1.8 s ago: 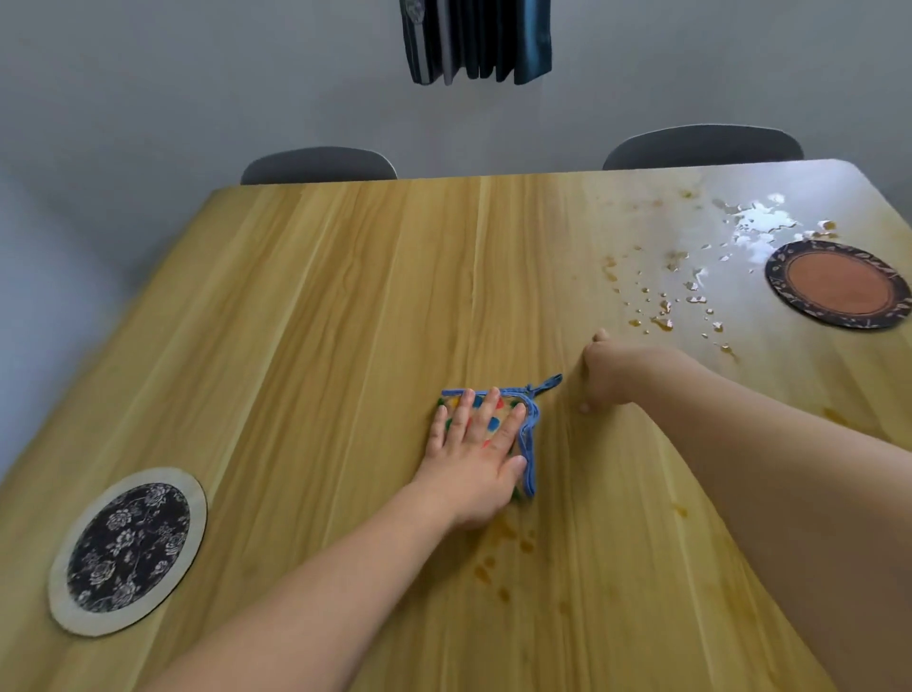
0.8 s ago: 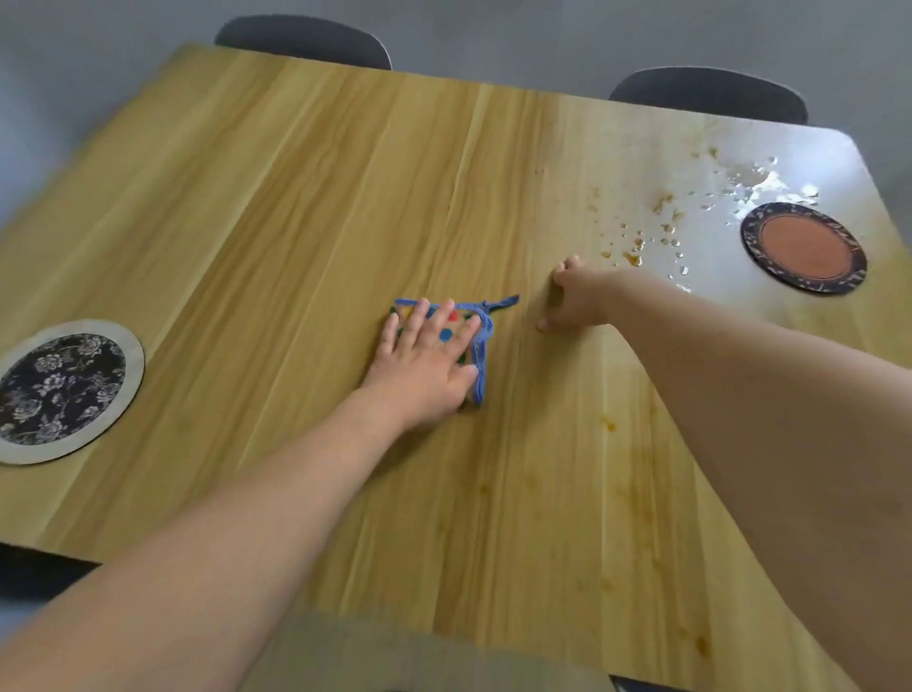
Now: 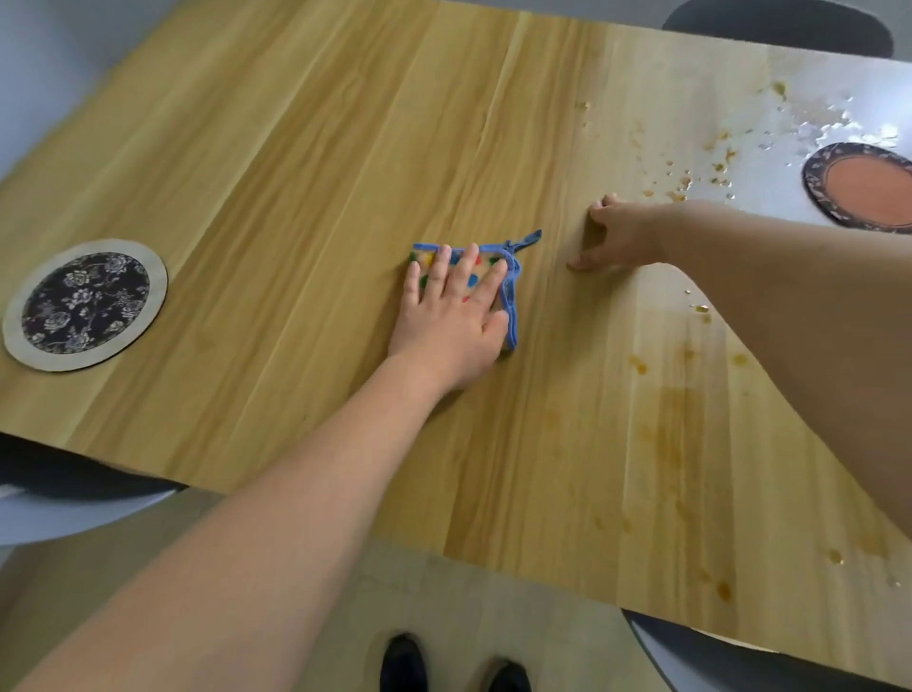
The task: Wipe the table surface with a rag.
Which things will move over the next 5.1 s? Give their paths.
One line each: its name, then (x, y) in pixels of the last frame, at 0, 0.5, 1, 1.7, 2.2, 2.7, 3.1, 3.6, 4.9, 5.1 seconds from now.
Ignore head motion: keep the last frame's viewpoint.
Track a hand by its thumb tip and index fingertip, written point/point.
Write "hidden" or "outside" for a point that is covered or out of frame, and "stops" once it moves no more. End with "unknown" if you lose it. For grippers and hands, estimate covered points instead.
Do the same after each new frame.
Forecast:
polka-dot rag with blue trim: (462, 294) (516, 331) (579, 418) (547, 234) (589, 226) (619, 166) (620, 110) (601, 45) (634, 48) (645, 75)
left hand: (497, 312)/(497, 260) (554, 348)/(555, 292) (617, 447)/(626, 379) (581, 246)/(579, 196) (619, 239)/(630, 194) (647, 181)/(655, 147) (653, 112)/(648, 77) (625, 50)/(613, 25) (659, 56)/(658, 29) (669, 84)/(674, 51)
right hand: (565, 259)/(596, 200) (574, 258)/(597, 207) (624, 252)/(632, 211) (626, 254)/(628, 217) (683, 119)/(676, 102) (706, 101)/(684, 105) (705, 96)/(684, 88) (711, 104)/(682, 83) (740, 97)/(766, 85) (741, 96)/(768, 84)

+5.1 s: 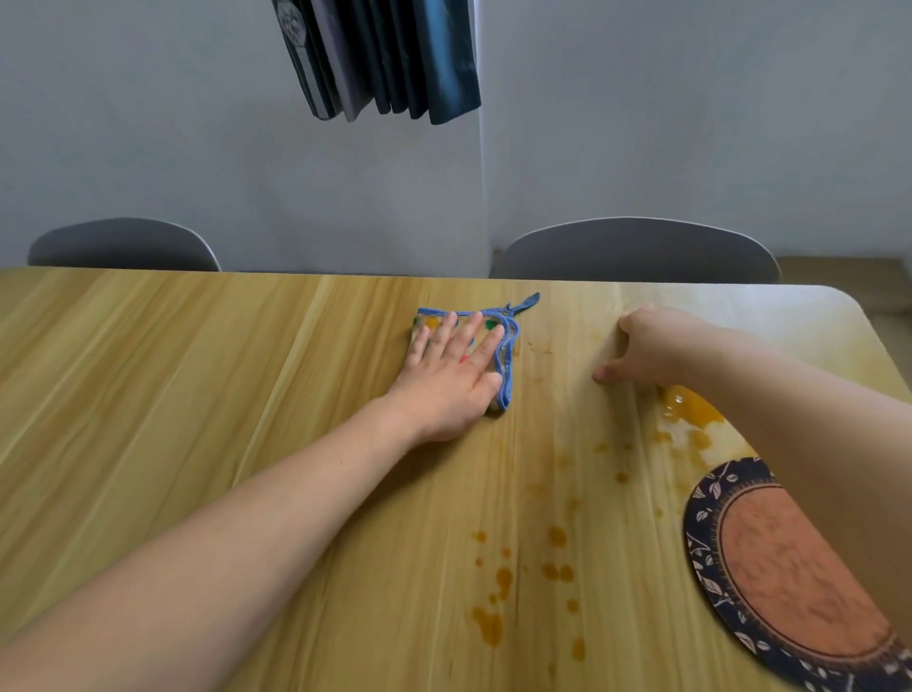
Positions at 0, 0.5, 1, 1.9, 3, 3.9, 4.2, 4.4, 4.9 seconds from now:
polka-dot rag with blue trim: (462, 357) (480, 361) (472, 362) (458, 569) (446, 575) outside outside outside outside
left hand: (493, 368)/(495, 320) (511, 373)/(512, 323) (507, 373)/(505, 325) (508, 594)/(500, 504) (487, 596)/(494, 515) outside outside outside outside
right hand: (590, 372)/(628, 339) (590, 370)/(627, 338) (591, 371)/(633, 350) (605, 673)/(587, 470) (608, 670)/(593, 479) outside outside outside outside

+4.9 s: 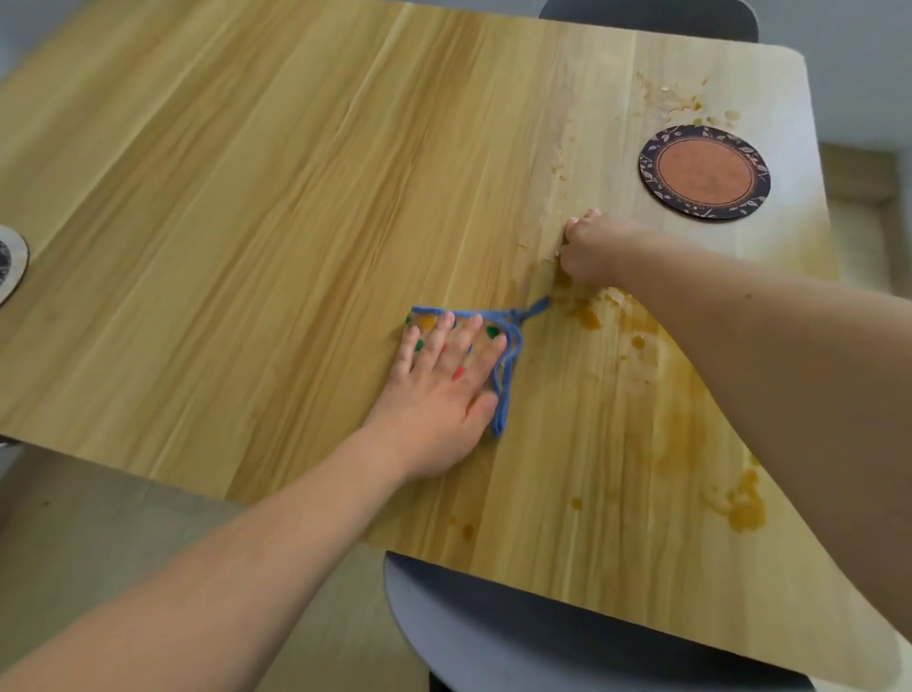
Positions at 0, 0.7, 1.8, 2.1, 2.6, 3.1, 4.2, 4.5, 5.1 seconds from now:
polka-dot rag with blue trim: (459, 365) (476, 385) (566, 362) (575, 318) (565, 247) (524, 218) (607, 156) (561, 119) (580, 91)
left hand: (489, 391)/(495, 332) (505, 409)/(509, 348) (590, 391)/(586, 330) (599, 343)/(595, 289) (589, 270)/(589, 224) (555, 231)/(528, 188) (629, 181)/(627, 137) (588, 138)/(575, 102) (604, 108)/(600, 74)
right hand: (578, 244)/(582, 239) (575, 246)/(578, 246) (643, 241)/(609, 212) (644, 238)/(604, 221) (661, 189)/(661, 138) (646, 202)/(687, 124) (672, 192)/(683, 161) (691, 124)/(703, 104) (695, 125)/(720, 100)

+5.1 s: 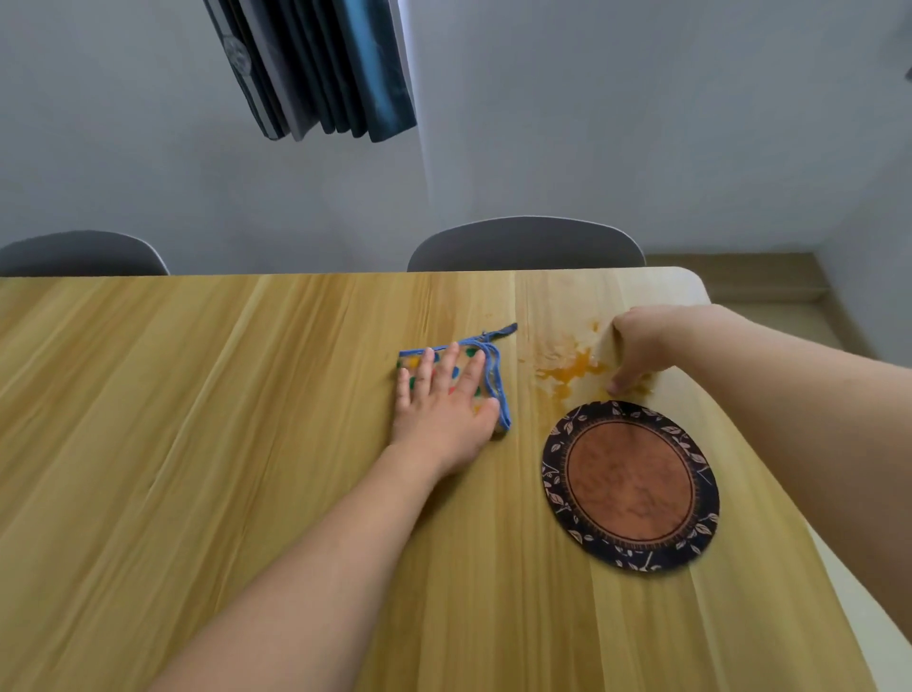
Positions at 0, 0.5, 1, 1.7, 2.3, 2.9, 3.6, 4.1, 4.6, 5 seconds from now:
polka-dot rag with blue trim: (452, 390) (496, 382) (510, 302) (486, 347) (562, 296) (582, 349) (589, 356) stops
round orange trivet with dark patterned rim: (630, 484) (630, 484) (630, 484) (630, 484) (630, 484) (630, 484) (630, 481) (413, 479) (324, 533) (324, 533)
left hand: (488, 393)/(478, 345) (526, 391)/(527, 340) (539, 308)/(534, 271) (523, 350)/(512, 308) (597, 301)/(591, 266) (622, 358)/(613, 314) (545, 435)/(543, 427) (301, 455)/(322, 444) (272, 430)/(277, 423) (617, 330)/(595, 303)
right hand: (602, 397)/(623, 347) (605, 391)/(619, 342) (604, 390)/(617, 343) (627, 329)/(636, 311) (644, 340)/(644, 294) (642, 340)/(646, 293) (699, 438)/(696, 438) (492, 419)/(468, 412) (461, 419)/(451, 412) (705, 381)/(707, 359)

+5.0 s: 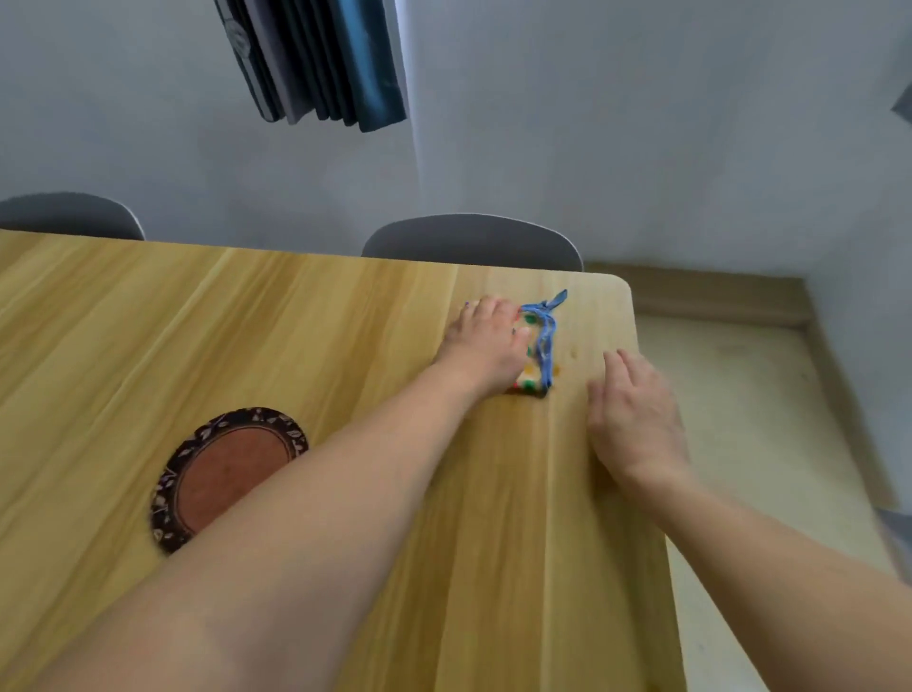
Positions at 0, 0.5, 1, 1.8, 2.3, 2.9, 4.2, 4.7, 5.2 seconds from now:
polka-dot rag with blue trim: (509, 348) (502, 310) (475, 370) (495, 309) (485, 441) (491, 355) (484, 407) (456, 538) (461, 535)
left hand: (523, 325)/(514, 300) (533, 318)/(519, 279) (510, 379)/(494, 332) (526, 314)/(513, 277) (529, 455)/(514, 396) (526, 363)/(517, 320) (522, 425)/(511, 368) (502, 562)/(494, 489) (503, 565)/(497, 485)
right hand: (600, 381)/(610, 362) (582, 402)/(596, 371) (586, 398)/(598, 365) (585, 403)/(596, 371) (590, 401)/(600, 365) (591, 402)/(599, 363) (595, 408)/(601, 365) (597, 404)/(601, 364) (589, 502)/(601, 454)

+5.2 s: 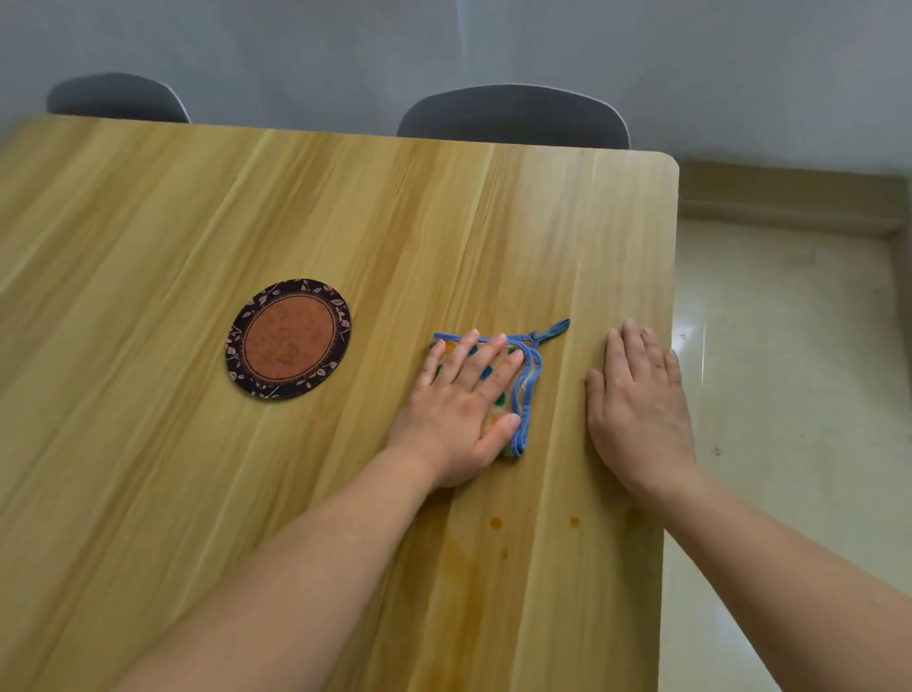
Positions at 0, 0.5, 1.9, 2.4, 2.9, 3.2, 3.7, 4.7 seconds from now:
polka-dot rag with blue trim: (480, 391) (480, 389) (486, 477) (480, 506) (460, 558) (465, 517) (419, 634) outside
left hand: (515, 411)/(515, 349) (515, 407)/(515, 344) (524, 501)/(531, 431) (516, 536)/(523, 458) (498, 586)/(508, 508) (502, 545)/(507, 471) (463, 640)/(445, 560) outside
right hand: (599, 367)/(618, 328) (597, 368)/(619, 324) (600, 367)/(620, 323) (599, 368)/(618, 326) (616, 392)/(632, 345) (572, 604)/(587, 550) (567, 618)/(584, 559) (578, 619)/(585, 559)

